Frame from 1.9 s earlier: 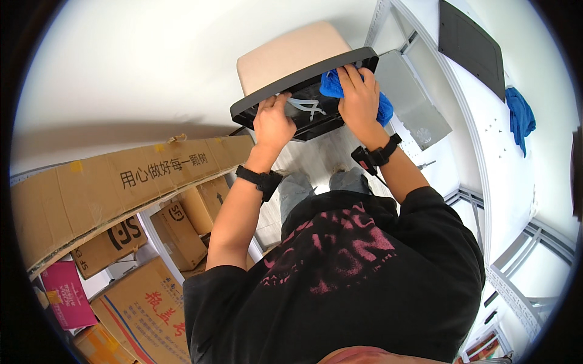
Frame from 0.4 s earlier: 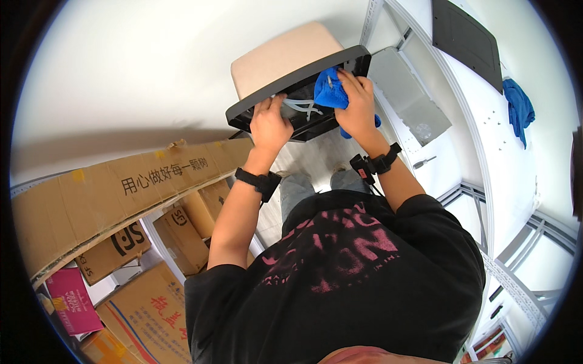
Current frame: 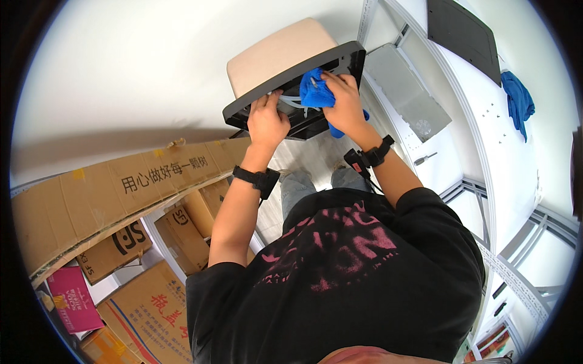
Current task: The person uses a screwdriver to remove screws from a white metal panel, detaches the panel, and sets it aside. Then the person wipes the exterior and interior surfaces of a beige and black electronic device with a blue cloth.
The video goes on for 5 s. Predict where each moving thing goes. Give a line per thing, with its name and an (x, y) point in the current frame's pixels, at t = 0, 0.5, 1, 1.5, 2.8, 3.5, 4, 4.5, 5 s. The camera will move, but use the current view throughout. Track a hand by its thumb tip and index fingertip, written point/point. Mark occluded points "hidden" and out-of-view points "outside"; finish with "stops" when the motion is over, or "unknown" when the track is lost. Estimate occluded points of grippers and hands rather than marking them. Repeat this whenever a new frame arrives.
blue cleaning cloth: (318, 90) (331, 107) (302, 120) (253, 135) (273, 142) (264, 137) (270, 143) (280, 151) (276, 141)
left hand: (277, 112)/(280, 91) (289, 92)/(289, 78) (246, 125)/(251, 114) (227, 112)/(229, 105) (233, 113)/(232, 104) stops
right hand: (332, 98)/(325, 76) (344, 119)/(339, 97) (318, 130)/(303, 110) (266, 137)/(248, 121) (288, 143)/(267, 131) (277, 137)/(258, 124) (282, 143)/(265, 127) (291, 148)/(272, 137) (287, 142)/(271, 127)

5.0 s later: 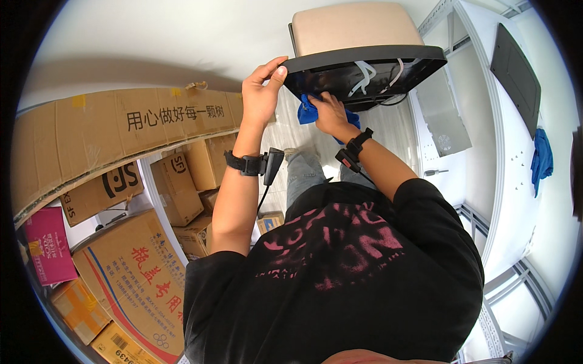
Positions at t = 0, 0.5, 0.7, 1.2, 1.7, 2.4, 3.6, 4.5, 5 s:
blue cleaning cloth: (311, 111) (315, 118) (310, 109) (315, 111) (318, 122) (321, 114) (325, 115) (335, 110) (335, 110)
left hand: (285, 69)/(285, 59) (285, 69)/(285, 59) (286, 68)/(286, 59) (285, 70)/(285, 60) (287, 71)/(286, 60) (290, 74)/(286, 60) (304, 104)/(300, 101) (326, 121)/(326, 100) (320, 118)/(326, 104)
right hand: (322, 115)/(310, 95) (325, 119)/(312, 100) (322, 114)/(311, 95) (326, 117)/(316, 98) (325, 122)/(313, 109) (329, 118)/(319, 102) (334, 122)/(329, 105) (345, 117)/(338, 99) (345, 119)/(339, 101)

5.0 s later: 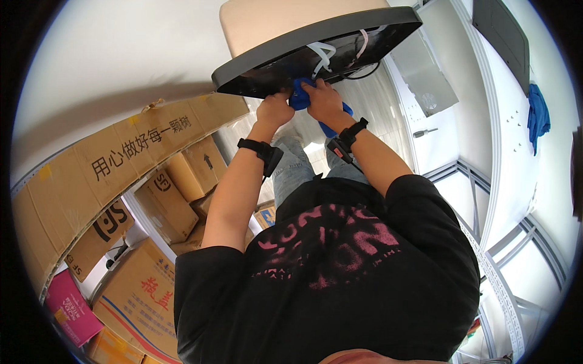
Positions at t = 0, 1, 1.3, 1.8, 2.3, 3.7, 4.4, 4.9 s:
blue cleaning cloth: (302, 95) (314, 91) (316, 90) (324, 91) (322, 88) (337, 80) (342, 80) (331, 82)
left hand: (287, 107)/(290, 90) (297, 97)/(306, 78) (299, 97)/(307, 80) (302, 101)/(311, 81) (305, 95)/(311, 83) (308, 91)/(310, 82) (311, 86)/(309, 86) (311, 90)/(308, 88)
right hand: (314, 102)/(303, 84) (325, 98)/(321, 77) (327, 95)/(321, 77) (334, 102)/(331, 79) (330, 92)/(325, 73) (347, 85)/(337, 68) (352, 87)/(344, 69) (340, 92)/(332, 71)

